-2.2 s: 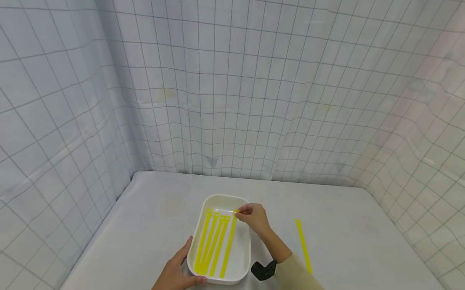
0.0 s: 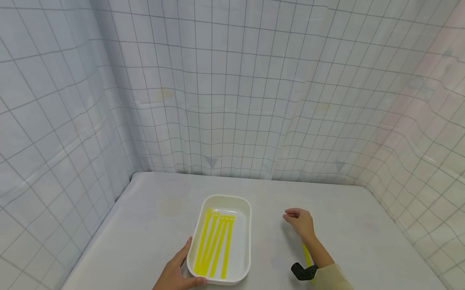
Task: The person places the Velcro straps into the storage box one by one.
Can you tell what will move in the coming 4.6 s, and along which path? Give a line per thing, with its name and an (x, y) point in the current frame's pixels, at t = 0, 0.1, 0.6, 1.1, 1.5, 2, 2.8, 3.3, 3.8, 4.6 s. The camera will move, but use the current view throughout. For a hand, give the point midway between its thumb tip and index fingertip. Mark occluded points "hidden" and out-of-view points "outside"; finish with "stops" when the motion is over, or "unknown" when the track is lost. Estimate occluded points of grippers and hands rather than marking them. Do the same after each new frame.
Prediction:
yellow Velcro strap: (306, 251) (306, 251) (306, 251) (305, 249) (304, 249) (305, 249) (306, 248) (306, 247) (311, 248) (317, 253)
right hand: (277, 214) (280, 214) (291, 215) (292, 220) (291, 221) (292, 222) (295, 222) (300, 219) (305, 217) (320, 227)

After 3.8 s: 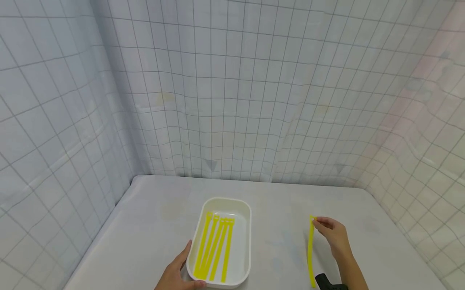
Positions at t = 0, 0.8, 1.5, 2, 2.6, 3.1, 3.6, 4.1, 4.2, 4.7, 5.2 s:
yellow Velcro strap: (310, 251) (316, 254) (323, 257) (328, 260) (295, 233) (258, 236) (244, 246) (240, 249) (240, 248) stops
right hand: (305, 219) (319, 229) (330, 235) (334, 237) (301, 210) (262, 209) (247, 220) (241, 221) (240, 219) (234, 217) (235, 217)

